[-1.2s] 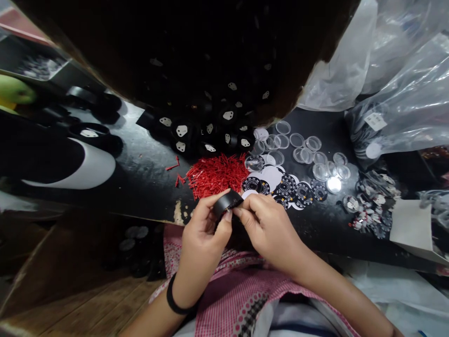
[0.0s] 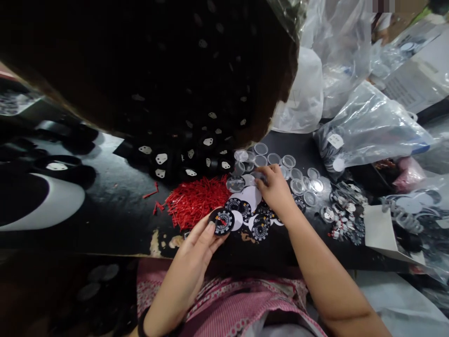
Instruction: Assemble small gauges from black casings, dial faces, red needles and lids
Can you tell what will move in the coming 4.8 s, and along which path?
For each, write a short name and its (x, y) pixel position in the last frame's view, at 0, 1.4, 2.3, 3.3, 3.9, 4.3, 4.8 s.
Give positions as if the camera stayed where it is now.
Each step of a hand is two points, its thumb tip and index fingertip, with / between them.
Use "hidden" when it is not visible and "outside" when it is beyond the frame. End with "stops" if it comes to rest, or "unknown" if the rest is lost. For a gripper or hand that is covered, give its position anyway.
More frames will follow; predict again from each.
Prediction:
black gauge casing: hidden hidden (210, 234) (206, 218) (223, 221) (224, 225) (203, 224)
printed dial face: hidden hidden hidden (225, 218) (227, 222) (227, 227) (204, 224)
right hand: (259, 178)/(255, 170) (243, 209)/(234, 193) (219, 226)/(219, 220) (228, 227)/(225, 220) (230, 214)/(234, 217) (230, 220)/(238, 219) (223, 210)/(224, 211)

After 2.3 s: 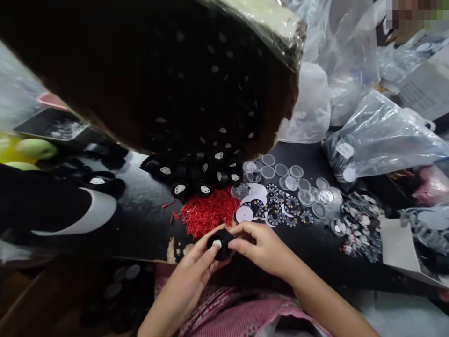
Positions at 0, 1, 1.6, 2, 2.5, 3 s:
black gauge casing: (220, 244) (216, 228) (232, 232) (233, 236) (214, 234) (211, 228)
printed dial face: hidden (234, 229) (236, 233) (236, 238) (215, 234) (212, 228)
left hand: (217, 241)/(221, 228) (205, 224)/(221, 217) (230, 233)/(232, 219) (232, 239)/(236, 223) (214, 234)/(216, 224) (208, 228)/(211, 219)
right hand: (228, 237)/(229, 230) (236, 237)/(234, 230) (239, 225)/(242, 229) (239, 231)/(246, 230) (233, 220)/(233, 221) (230, 223)/(230, 226)

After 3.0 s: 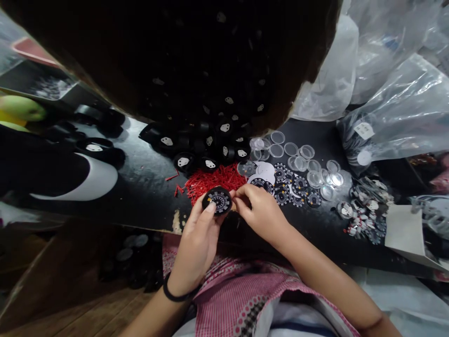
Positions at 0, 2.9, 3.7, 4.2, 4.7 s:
black gauge casing: (217, 201) (207, 212) (159, 169) (163, 170) (219, 214)
printed dial face: (219, 201) (209, 211) (160, 166) (164, 168) (221, 214)
left hand: (214, 201)/(218, 192) (203, 209)/(211, 201) (158, 174)/(153, 164) (169, 173)/(165, 166) (219, 214)/(222, 205)
right hand: (236, 198)/(236, 201) (246, 220)/(243, 224) (248, 227)/(244, 230) (253, 195)/(250, 183) (244, 201)/(245, 202)

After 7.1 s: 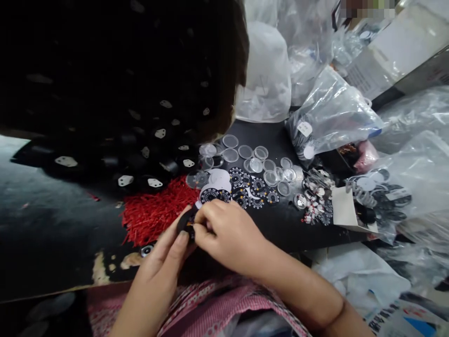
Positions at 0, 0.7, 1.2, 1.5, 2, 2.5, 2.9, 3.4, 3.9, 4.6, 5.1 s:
black gauge casing: (187, 225) (198, 224) (196, 235) (159, 267) hidden hidden hidden hidden hidden hidden hidden
black gauge casing: (126, 182) (126, 182) (126, 182) (126, 182) (115, 188) (122, 216) (169, 238) (158, 228) (186, 228) (153, 244) (151, 235)
printed dial face: (186, 228) (199, 224) hidden hidden hidden hidden hidden hidden hidden hidden hidden
printed dial face: hidden hidden hidden hidden (204, 203) (209, 198) (213, 201) (198, 215) (185, 230) (150, 247) (145, 238)
red gauge needle: (185, 230) (198, 224) hidden hidden hidden hidden hidden hidden hidden hidden hidden
clear plastic lid: hidden (249, 168) (197, 236) (164, 269) hidden hidden hidden hidden hidden hidden hidden
left hand: (183, 229)/(190, 212) (183, 221)/(199, 220) (203, 234)/(206, 215) (144, 280)/(150, 253) (121, 187)/(115, 185) (102, 215)/(116, 209) (153, 233)/(174, 222) (141, 225)/(171, 212) (181, 233)/(185, 212) (153, 243)/(158, 229) (148, 233)/(161, 220)
right hand: (198, 222)/(198, 226) (243, 180)/(240, 173) (195, 208)/(200, 224) (174, 221)/(182, 233) (176, 253)/(180, 260) (213, 203)/(212, 187) (217, 195)/(220, 192) (206, 216)/(198, 199) (193, 219)/(201, 222) (190, 212)/(195, 210) (188, 226)/(194, 228)

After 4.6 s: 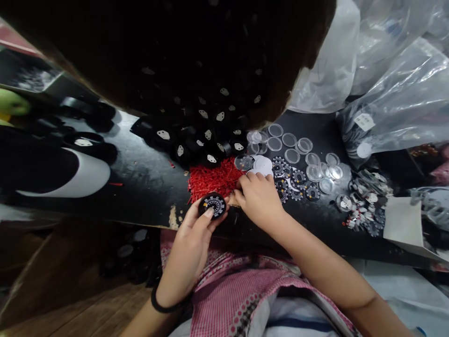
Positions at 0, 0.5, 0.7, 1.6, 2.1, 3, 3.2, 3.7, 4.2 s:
black gauge casing: (213, 207) (214, 198) (229, 196) (228, 198) (243, 196) (241, 194) (243, 202) (193, 235) hidden
printed dial face: (214, 207) (215, 198) (230, 196) (229, 198) (244, 198) (241, 195) hidden hidden hidden
clear plastic lid: hidden hidden hidden hidden hidden (240, 193) (243, 205) (196, 238) hidden
left hand: (213, 205)/(215, 196) (213, 196)/(220, 189) (228, 199)/(227, 186) (230, 205)/(230, 189) (237, 202)/(236, 187) (232, 191)/(241, 185) (244, 203)/(243, 187) (194, 233)/(197, 217) (188, 151)/(167, 139)
right hand: (237, 189)/(240, 188) (238, 199)/(241, 202) (236, 201)/(237, 206) (239, 204)/(236, 204) (260, 182)/(257, 186) (250, 191)/(239, 182) (246, 191)/(240, 192) (232, 189)/(234, 201) (231, 214)/(229, 219)

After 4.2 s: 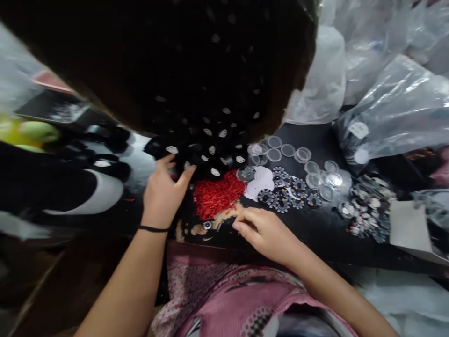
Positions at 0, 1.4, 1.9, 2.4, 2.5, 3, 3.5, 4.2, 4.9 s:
black gauge casing: hidden (249, 210) (247, 225) (215, 214) (223, 213) (224, 205) (234, 210) (235, 212) (231, 206)
printed dial face: hidden (252, 211) (249, 226) (217, 214) (224, 213) (225, 204) (235, 211) (234, 208) (232, 206)
red gauge needle: hidden hidden hidden hidden hidden (229, 217) (237, 214) (234, 210) (231, 207)
left hand: (195, 167)/(176, 156) (246, 211)/(249, 198) (248, 227)/(248, 214) (216, 213)/(219, 204) (220, 213)/(222, 203) (223, 207)/(223, 198) (236, 215)/(234, 205) (233, 218)/(233, 203) (224, 204)/(229, 196)
right hand: (236, 224)/(234, 229) (255, 205)/(259, 208) (258, 221)/(251, 214) (238, 206)/(240, 208) (238, 210)/(241, 212) (237, 216)/(238, 221) (243, 214)/(244, 222) (242, 213)/(241, 217) (274, 162)/(273, 163)

